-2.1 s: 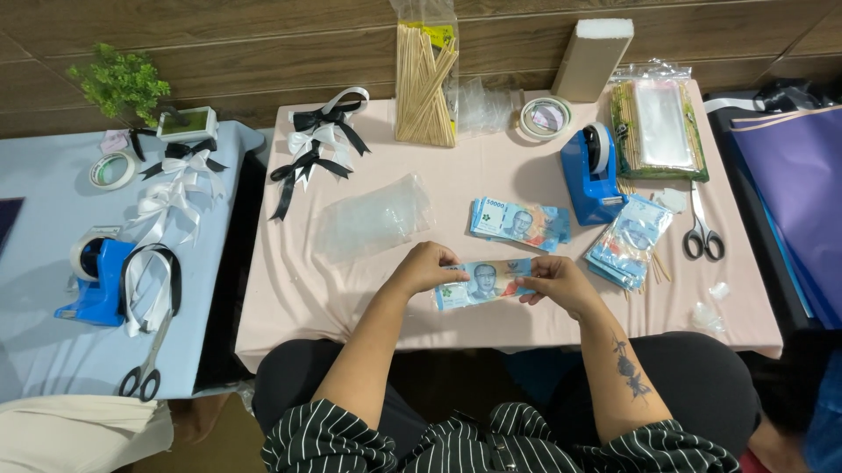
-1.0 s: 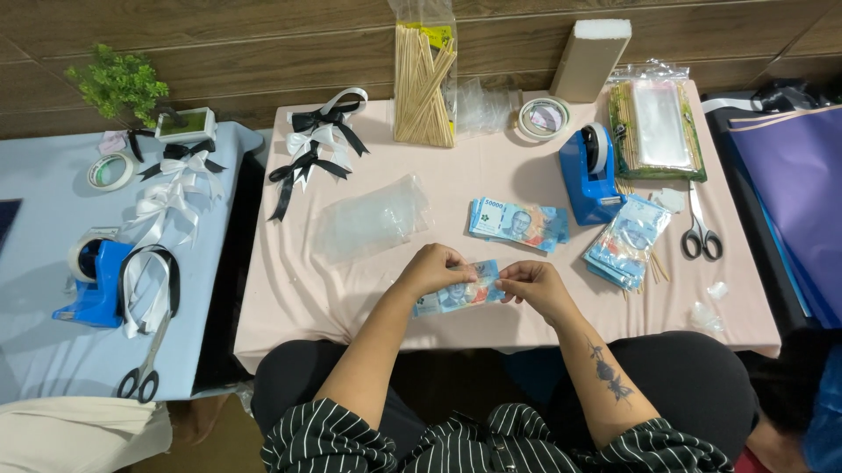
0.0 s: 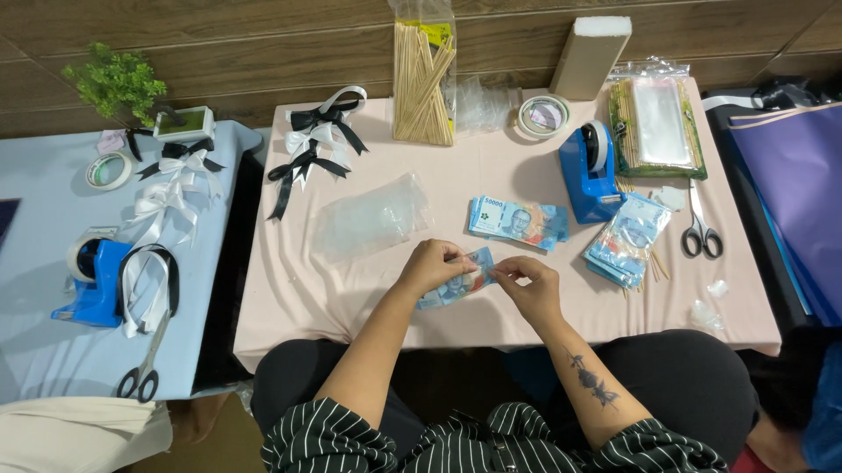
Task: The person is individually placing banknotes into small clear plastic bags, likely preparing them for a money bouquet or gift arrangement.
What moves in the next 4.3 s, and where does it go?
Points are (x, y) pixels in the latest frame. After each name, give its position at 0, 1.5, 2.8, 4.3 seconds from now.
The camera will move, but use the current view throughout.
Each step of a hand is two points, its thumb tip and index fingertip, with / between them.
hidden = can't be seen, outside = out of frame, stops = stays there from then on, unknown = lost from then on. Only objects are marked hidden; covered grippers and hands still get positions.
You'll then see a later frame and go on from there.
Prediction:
blue banknote in clear plastic sleeve: (455, 280) (464, 285) (495, 255) (485, 275)
left hand: (474, 268)/(471, 266) (480, 276)/(476, 271) (460, 255)/(452, 240) (445, 274)/(450, 274)
right hand: (491, 275)/(496, 269) (494, 289)/(501, 276) (523, 262)/(525, 261) (527, 284)/(521, 282)

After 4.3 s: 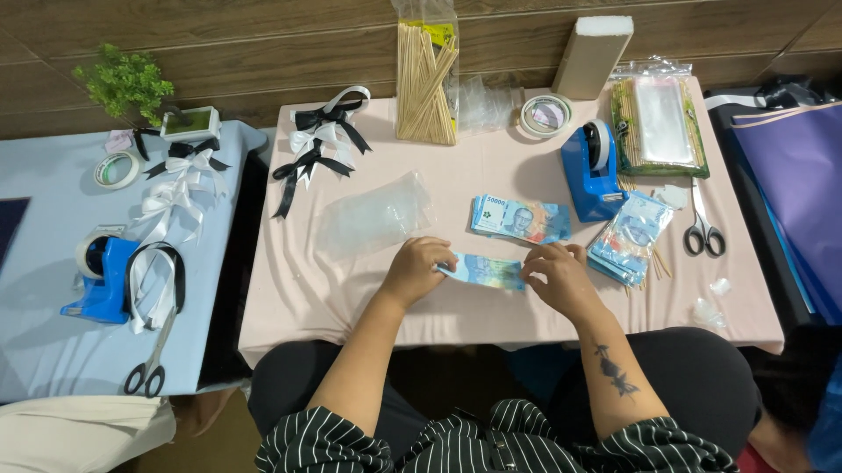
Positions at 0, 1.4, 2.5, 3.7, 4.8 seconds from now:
left hand: (447, 271)/(452, 271) (452, 289)/(450, 286) (504, 286)/(506, 255) (507, 293)/(511, 258) (497, 308)/(486, 250)
right hand: (528, 281)/(522, 279) (440, 312)/(460, 270) (512, 284)/(554, 250) (492, 307)/(516, 262) (499, 321)/(513, 293)

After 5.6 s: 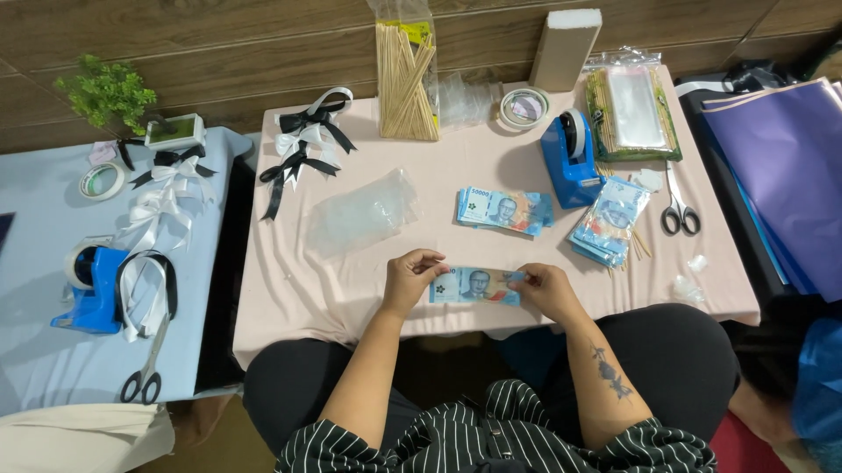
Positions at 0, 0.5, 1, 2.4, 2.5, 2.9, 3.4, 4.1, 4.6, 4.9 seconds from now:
blue banknote in clear plastic sleeve: (476, 285) (528, 243) (616, 213) stops
blue 50000 banknote: (504, 209) (504, 209) (504, 209) (504, 209) (504, 209) (504, 209) (504, 209) (499, 218) (494, 246) (496, 247)
clear plastic sleeve: hidden hidden hidden hidden hidden hidden hidden (376, 261) (381, 263) (394, 260)
left hand: (449, 268)/(445, 258) (429, 257)/(425, 252) (417, 261)/(417, 253) (426, 267)/(418, 256) (426, 267)/(418, 255) (425, 267)/(419, 254) (424, 267)/(418, 254) (412, 257)/(408, 250) (412, 259)/(413, 243) (420, 258)/(422, 246)
right hand: (512, 288)/(513, 279) (552, 256)/(558, 250) (615, 237)/(627, 224) (504, 256)/(504, 237) (504, 257)/(504, 237) (504, 256)/(505, 236) (503, 256)/(508, 236) (511, 260)/(509, 239) (513, 274)/(509, 268) (500, 261)/(496, 257)

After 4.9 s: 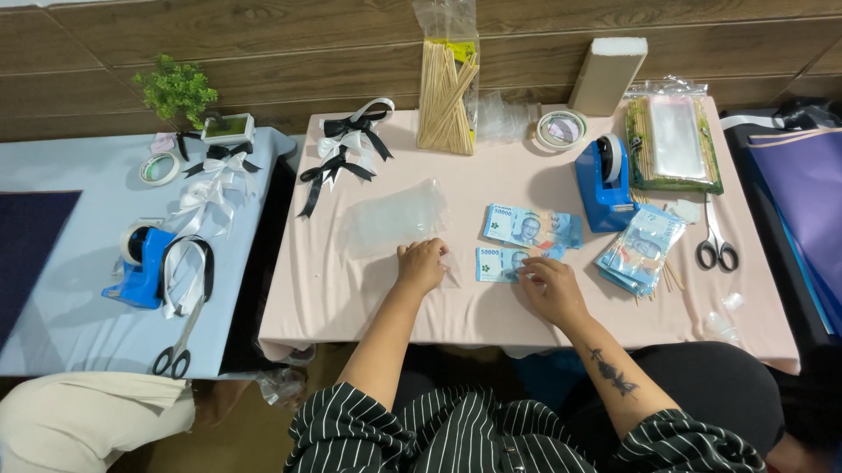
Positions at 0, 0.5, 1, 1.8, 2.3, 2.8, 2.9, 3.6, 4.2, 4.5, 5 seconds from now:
clear plastic sleeve: (417, 268) (485, 294) (500, 292) (499, 306) (488, 300) (492, 302) (490, 302) (468, 290) (461, 283) stops
left hand: (442, 268)/(445, 257) (500, 288)/(493, 278) (503, 284)/(504, 261) (497, 300)/(493, 299) (453, 298)/(456, 281) (493, 294)/(489, 287) (491, 293)/(487, 286) (484, 284)/(483, 270) (481, 277)/(476, 265) (479, 277)/(474, 265) (479, 285)/(476, 273)
right hand: (521, 278)/(518, 274) (505, 284)/(508, 280) (508, 289)/(505, 280) (519, 291)/(522, 291) (515, 285)/(518, 282) (506, 290)/(512, 279) (526, 272)/(535, 263) (554, 276)/(554, 266) (554, 269)/(552, 258) (554, 268)/(552, 256) (552, 279)/(547, 268)

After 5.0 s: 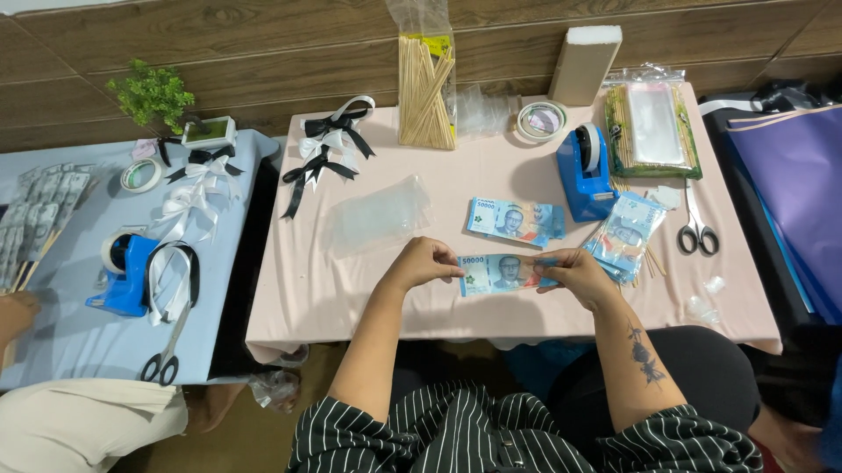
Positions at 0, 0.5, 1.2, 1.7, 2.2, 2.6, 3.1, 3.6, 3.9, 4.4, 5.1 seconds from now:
blue 50000 banknote: (504, 273) (504, 275) (494, 278) (505, 245) (492, 252) (489, 252) (485, 252) (493, 256) (497, 254) (491, 254) (485, 256)
clear plastic sleeve: (449, 279) (463, 279) (474, 282) (488, 240) (478, 249) (481, 250) (478, 251) (488, 255) (492, 252) (487, 252) (482, 256)
left hand: (462, 279)/(459, 268) (473, 278)/(471, 265) (488, 281)/(487, 266) (495, 265)/(487, 282) (481, 256)/(464, 248) (486, 254)/(471, 255) (487, 251)/(473, 255) (492, 254)/(483, 260) (479, 259)/(470, 258) (473, 260)/(463, 257) (492, 264)/(471, 254)
right hand: (535, 271)/(530, 260) (534, 273)/(529, 261) (523, 277)/(520, 268) (533, 253)/(531, 248) (518, 259)/(519, 248) (514, 261)/(521, 254) (511, 264)/(522, 263) (498, 261)/(507, 261) (502, 261)/(511, 256) (513, 264)/(520, 261) (516, 271)/(524, 260)

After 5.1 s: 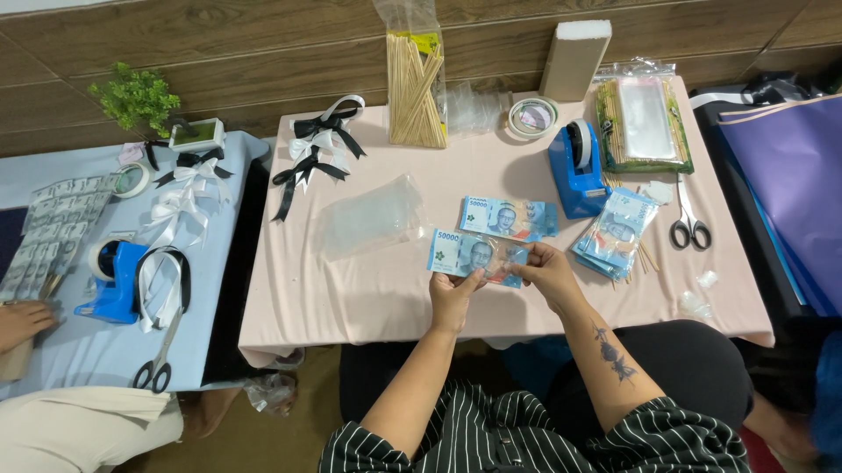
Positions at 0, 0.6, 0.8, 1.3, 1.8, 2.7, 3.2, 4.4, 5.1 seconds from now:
blue 50000 banknote: (478, 256) (471, 255) (470, 255) (474, 255) (468, 254) (472, 257) (474, 273) (470, 284) (469, 280)
clear plastic sleeve: (475, 256) (469, 255) (469, 255) (473, 255) (468, 254) (472, 257) (474, 273) (470, 284) (469, 280)
left hand: (484, 264)/(464, 255) (484, 262)/(466, 257) (492, 264)/(474, 259) (491, 265)/(474, 261) (494, 265)/(479, 263) (452, 252)/(442, 253) (433, 273)/(443, 274) (446, 300)/(443, 294) (493, 293)/(495, 271)
right hand: (510, 270)/(517, 260) (507, 273)/(514, 260) (508, 270)/(514, 265) (508, 269)/(519, 270) (505, 271)/(517, 268) (558, 229)/(522, 249) (521, 278)/(514, 277) (437, 310)/(457, 273) (483, 297)/(507, 269)

